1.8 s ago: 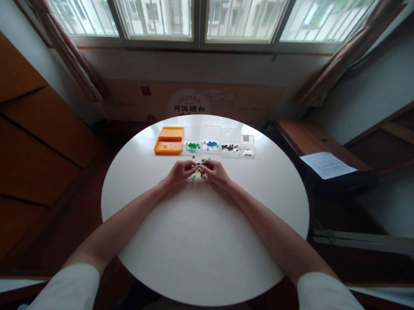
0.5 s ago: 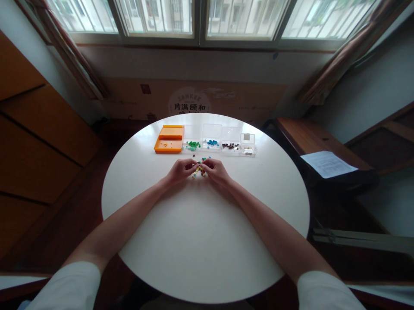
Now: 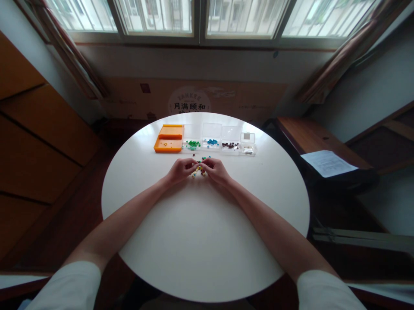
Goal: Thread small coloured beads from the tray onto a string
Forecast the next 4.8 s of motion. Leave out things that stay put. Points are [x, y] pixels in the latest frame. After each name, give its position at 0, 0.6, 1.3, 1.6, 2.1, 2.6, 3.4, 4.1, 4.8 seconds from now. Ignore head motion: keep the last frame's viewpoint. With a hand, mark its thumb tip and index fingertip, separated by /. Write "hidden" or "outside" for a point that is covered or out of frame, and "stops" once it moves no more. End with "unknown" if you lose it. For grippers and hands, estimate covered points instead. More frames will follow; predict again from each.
small dark bead: [199, 162] [199, 162] [199, 162] [199, 162] [199, 162] [199, 162] [199, 162] [202, 160] [235, 147]
right hand: [200, 164]/[200, 167] [200, 165]/[200, 167] [199, 165]/[200, 168] [199, 165]/[200, 168] [200, 165]/[200, 168] [199, 165]/[200, 168] [199, 165]/[200, 165] [202, 163]/[202, 163] [235, 146]/[239, 147]

